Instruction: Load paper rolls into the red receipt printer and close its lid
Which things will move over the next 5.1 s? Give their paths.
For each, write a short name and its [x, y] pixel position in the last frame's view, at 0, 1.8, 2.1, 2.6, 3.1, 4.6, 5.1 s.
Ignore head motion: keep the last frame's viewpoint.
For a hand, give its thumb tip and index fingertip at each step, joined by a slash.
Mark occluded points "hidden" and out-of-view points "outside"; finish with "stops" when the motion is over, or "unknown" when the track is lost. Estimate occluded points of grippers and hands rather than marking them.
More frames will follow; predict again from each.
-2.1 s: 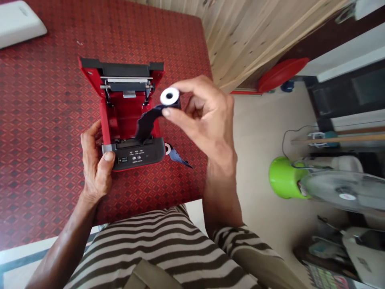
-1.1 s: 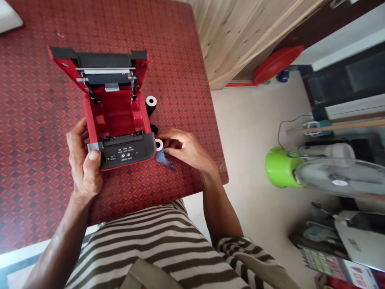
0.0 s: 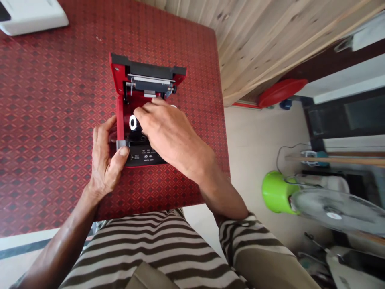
red and black printer lid: [148, 77] [148, 77] [151, 75] [151, 82] [149, 108] [147, 74] [147, 74]
black paper roll with white end: [138, 123] [148, 125] [149, 124] [150, 124] hidden hidden [148, 127]
right hand: [141, 120]/[136, 125] [154, 139]/[155, 147] [149, 149]/[154, 155] [160, 149]/[154, 150] [160, 148]/[154, 148] [176, 161]/[175, 158] [175, 161]/[173, 159]

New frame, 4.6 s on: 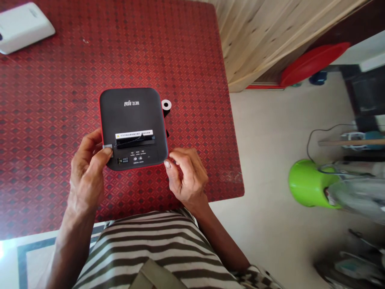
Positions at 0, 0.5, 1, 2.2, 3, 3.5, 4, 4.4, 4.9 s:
black paper roll with white end: [166, 108] [166, 108] [166, 108] [166, 108] [164, 107] [188, 114] [130, 113] [118, 125] [122, 125]
black paper roll with white end: hidden [131, 130] [131, 130] [174, 151] [170, 147] [170, 147] [170, 147] hidden hidden
left hand: [110, 147]/[110, 131] [111, 148]/[110, 131] [102, 143]/[107, 126] stops
right hand: [168, 163]/[165, 159] [166, 162]/[164, 161] [142, 130]/[132, 126] [172, 158]/[172, 148] [161, 116]/[161, 100] [201, 110]/[186, 101] [136, 125]/[122, 103] [125, 131]/[120, 122] [128, 122]/[126, 126]

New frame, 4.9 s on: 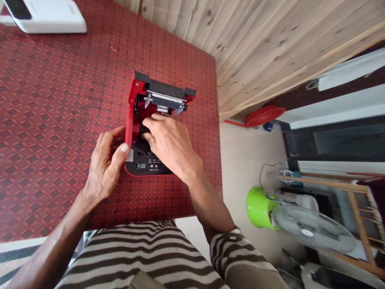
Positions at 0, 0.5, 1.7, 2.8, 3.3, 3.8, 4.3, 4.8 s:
red and black printer lid: [162, 93] [162, 93] hidden [162, 123] [162, 124] [167, 91] stops
black paper roll with white end: [146, 131] [145, 131] [167, 136] hidden hidden hidden [160, 140] [160, 140]
right hand: [149, 130]/[144, 132] [148, 129]/[144, 131] [165, 162]/[162, 160] [168, 162]/[162, 163] [169, 168]/[166, 164] [184, 167]/[186, 162] [194, 164]/[193, 161] [176, 131]/[169, 121]

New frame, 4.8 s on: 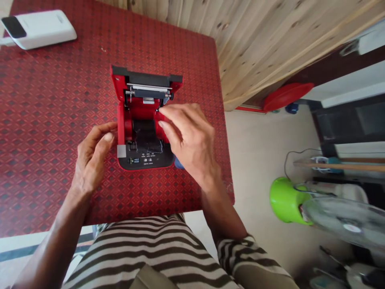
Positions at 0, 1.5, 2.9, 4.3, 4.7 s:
black paper roll with white end: [144, 129] [227, 104] [173, 122] stops
black paper roll with white end: [177, 152] [177, 152] [177, 152] [168, 148] [184, 119]
left hand: [111, 134]/[118, 126] [113, 133]/[117, 127] [113, 133]/[116, 129] [135, 168]/[141, 163] [97, 137]/[102, 124]
right hand: [163, 123]/[154, 114] [208, 121]/[214, 98] [175, 132]/[179, 123] [164, 168]/[173, 147] [171, 134]/[173, 119]

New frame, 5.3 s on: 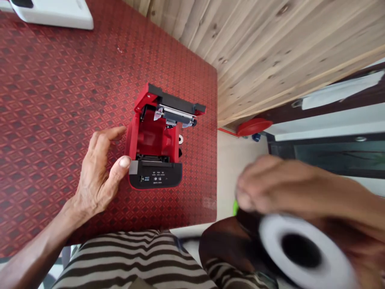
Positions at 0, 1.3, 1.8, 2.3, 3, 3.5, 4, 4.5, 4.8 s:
red and black printer lid: [172, 108] [172, 108] [172, 108] [176, 105] [180, 105] [175, 116] [171, 125] [165, 133] [162, 132]
black paper roll with white end: hidden [150, 140] [153, 141] [159, 142] [164, 143] [162, 145] [159, 155] hidden hidden
left hand: [127, 160]/[126, 131] [144, 168]/[138, 134] unknown

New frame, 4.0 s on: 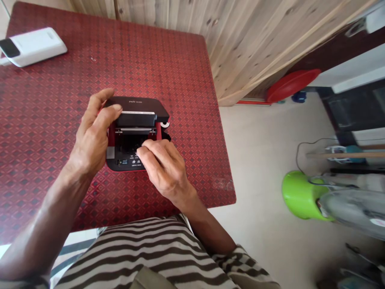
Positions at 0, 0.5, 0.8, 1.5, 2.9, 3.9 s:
red and black printer lid: [136, 111] [134, 120] [134, 120] [135, 120] [132, 88] [132, 88]
left hand: [119, 109]/[117, 93] [129, 137]/[112, 102] [126, 134]/[114, 109] [129, 135]/[118, 111] [114, 149]/[111, 124] unknown
right hand: [143, 155]/[137, 155] [143, 157]/[136, 156] [146, 156]/[137, 155] [144, 155]/[138, 149] [174, 133]/[176, 118] [131, 122]/[125, 120]

